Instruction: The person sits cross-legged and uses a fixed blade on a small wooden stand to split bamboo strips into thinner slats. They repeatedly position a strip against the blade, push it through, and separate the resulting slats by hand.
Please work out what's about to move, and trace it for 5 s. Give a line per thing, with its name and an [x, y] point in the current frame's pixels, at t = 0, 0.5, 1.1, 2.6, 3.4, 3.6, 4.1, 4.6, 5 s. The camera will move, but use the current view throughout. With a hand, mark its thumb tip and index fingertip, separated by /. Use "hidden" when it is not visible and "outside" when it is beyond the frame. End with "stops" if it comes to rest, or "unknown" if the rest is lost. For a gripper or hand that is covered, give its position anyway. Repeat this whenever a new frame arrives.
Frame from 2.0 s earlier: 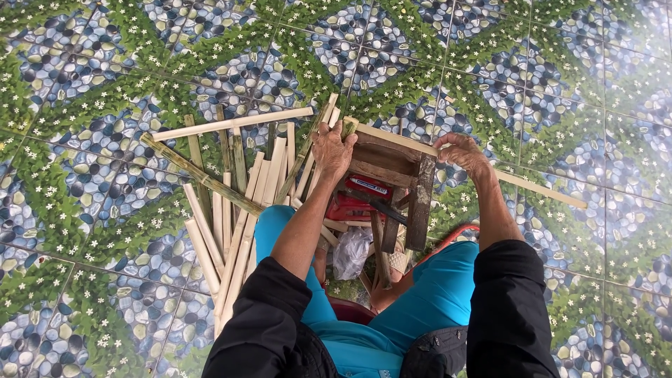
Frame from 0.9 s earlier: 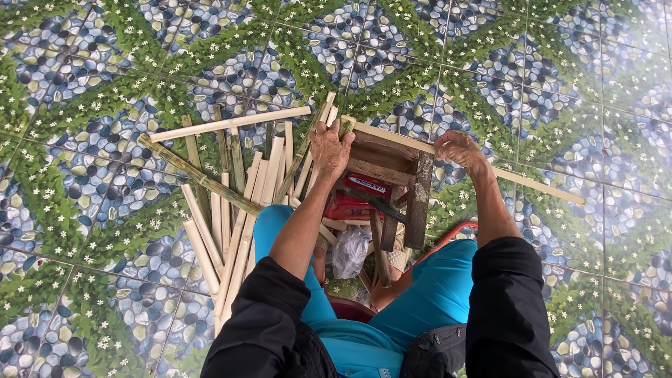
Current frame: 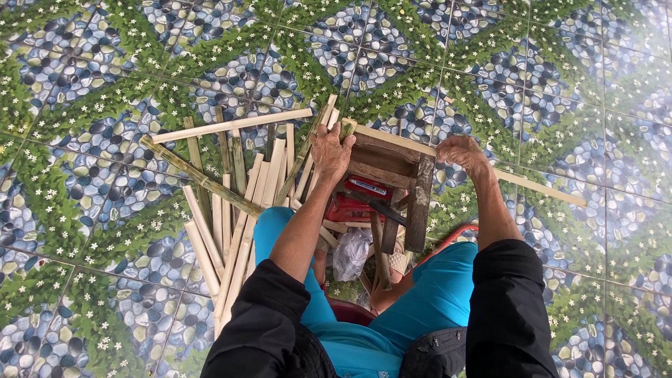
wide green-backed bamboo slat: [345, 130] [345, 130] [345, 130] [346, 131] [346, 133] [345, 133] [327, 200] stops

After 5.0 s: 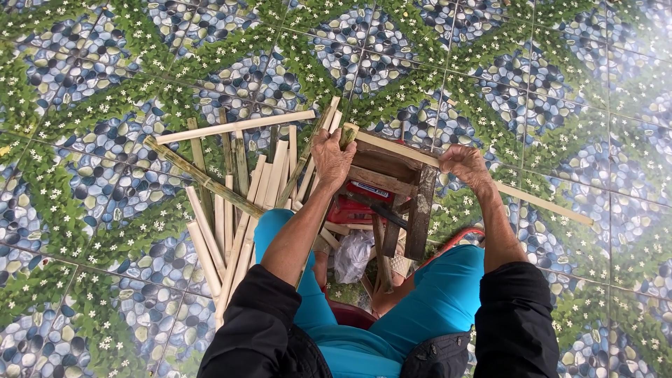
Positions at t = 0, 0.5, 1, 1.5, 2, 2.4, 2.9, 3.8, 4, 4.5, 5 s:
left hand: [353, 145]/[340, 133] [353, 143]/[340, 130] [354, 141]/[341, 129] [352, 144]/[340, 134] [354, 141]/[355, 122] [355, 138]/[355, 121] [355, 140]/[345, 119] stops
right hand: [438, 168]/[435, 160] [432, 166]/[435, 159] [430, 164]/[434, 157] [426, 167]/[433, 161] [424, 165]/[430, 160] [425, 165]/[431, 160] [424, 164]/[435, 156] [428, 168]/[433, 154] stops

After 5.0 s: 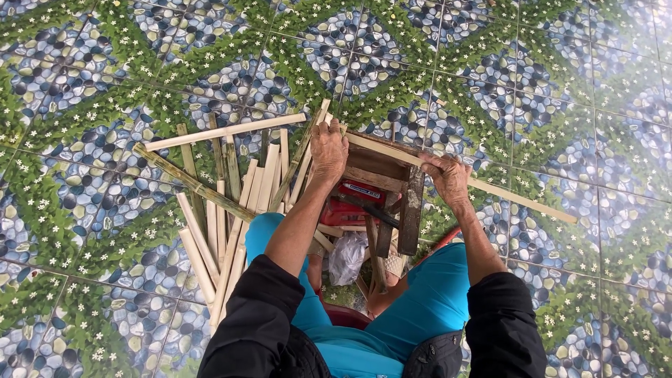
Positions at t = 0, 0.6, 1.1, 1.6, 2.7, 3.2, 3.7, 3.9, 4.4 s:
right hand: [422, 167]/[420, 155] [430, 171]/[429, 158] [427, 164]/[428, 158] [433, 160]/[431, 159] [443, 155]/[433, 153] [445, 155]/[434, 154] [443, 159]/[434, 156] [446, 156]/[436, 154] [441, 160]/[433, 156]

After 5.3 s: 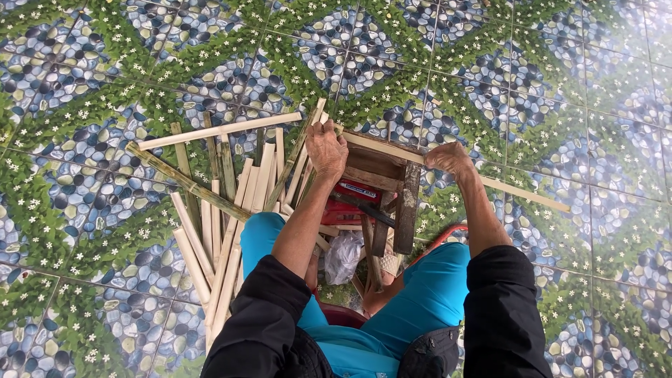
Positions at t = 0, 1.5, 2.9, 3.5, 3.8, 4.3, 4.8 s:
long thin bamboo strip: [456, 171] [454, 172] [455, 178] [454, 203] [461, 230] [477, 235] [446, 218]
wide green-backed bamboo slat: [309, 178] [307, 181] [306, 192] [308, 211] [301, 218] [297, 217] [311, 206]
left hand: [341, 140]/[330, 125] [338, 139]/[328, 125] [335, 141]/[327, 123] [333, 153]/[326, 134] [332, 170]/[319, 150] [320, 190]/[305, 179] [332, 192]/[326, 178]
right hand: [438, 157]/[429, 155] [433, 162]/[423, 158] [427, 171]/[426, 166] [447, 202]/[443, 197] [455, 228]/[454, 226] [458, 228]/[457, 224] [454, 230]/[453, 229]

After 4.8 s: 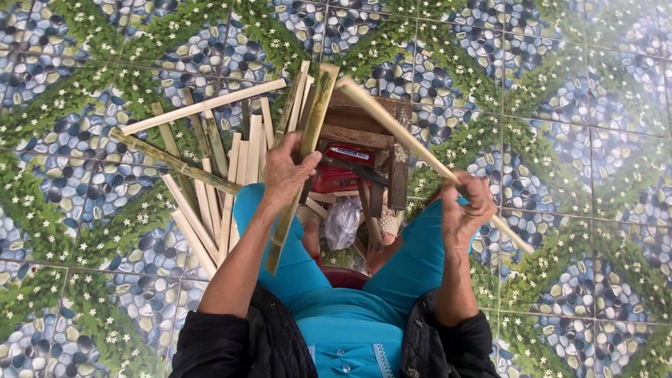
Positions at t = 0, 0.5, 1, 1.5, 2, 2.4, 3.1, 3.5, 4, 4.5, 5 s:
long thin bamboo strip: [439, 168] [431, 190] [410, 193] [411, 199] [407, 200] [398, 201] [395, 210] [423, 216] [423, 226] [411, 229] [410, 238]
wide green-backed bamboo slat: [299, 170] [328, 158] [378, 186] [376, 186] [371, 186] [359, 182] [354, 189] [363, 222] [376, 244] [376, 226] [372, 222]
left hand: [319, 153]/[311, 140] [331, 150]/[346, 141] [380, 177]/[386, 170] [385, 172]/[390, 169] [377, 174]/[379, 167] [365, 175]/[367, 168] [354, 181]/[354, 174] [353, 200]/[360, 195] [373, 224]/[380, 223] [369, 208]/[376, 200] [366, 203]/[370, 192]
right hand: [448, 179]/[447, 179] [434, 211]/[435, 209] [416, 213]/[417, 210] [416, 220]/[420, 214] [412, 217]/[413, 214] [407, 216]/[405, 214] [403, 223]/[399, 218] [424, 224]/[421, 221] [425, 235]/[422, 231] [413, 240]/[412, 236] [410, 247]/[409, 243]

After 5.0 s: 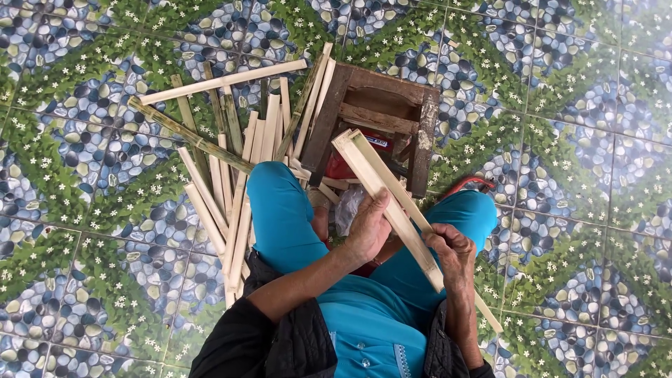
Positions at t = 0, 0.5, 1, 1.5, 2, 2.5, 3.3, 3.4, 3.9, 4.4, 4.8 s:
long thin bamboo strip: [426, 229] [422, 233] [419, 230] [417, 228] [413, 231] [410, 233] stops
wide green-backed bamboo slat: [390, 210] [395, 212] [391, 206] [386, 195] [377, 193] [371, 197] [367, 199] stops
left hand: [386, 189]/[390, 179] [385, 190]/[399, 182] [395, 193]/[402, 184] [389, 191]/[396, 184] [383, 190]/[388, 187] [373, 193]/[378, 189] [377, 200]/[375, 191] [380, 202]/[377, 190] [383, 203]/[379, 191] [383, 207]/[375, 193] [379, 205]/[373, 193]
right hand: [425, 238]/[425, 234] [422, 244]/[421, 243] [423, 241]/[422, 239] [424, 241]/[420, 234] [419, 241]/[414, 235] [414, 237]/[406, 234] [409, 241]/[403, 237] stops

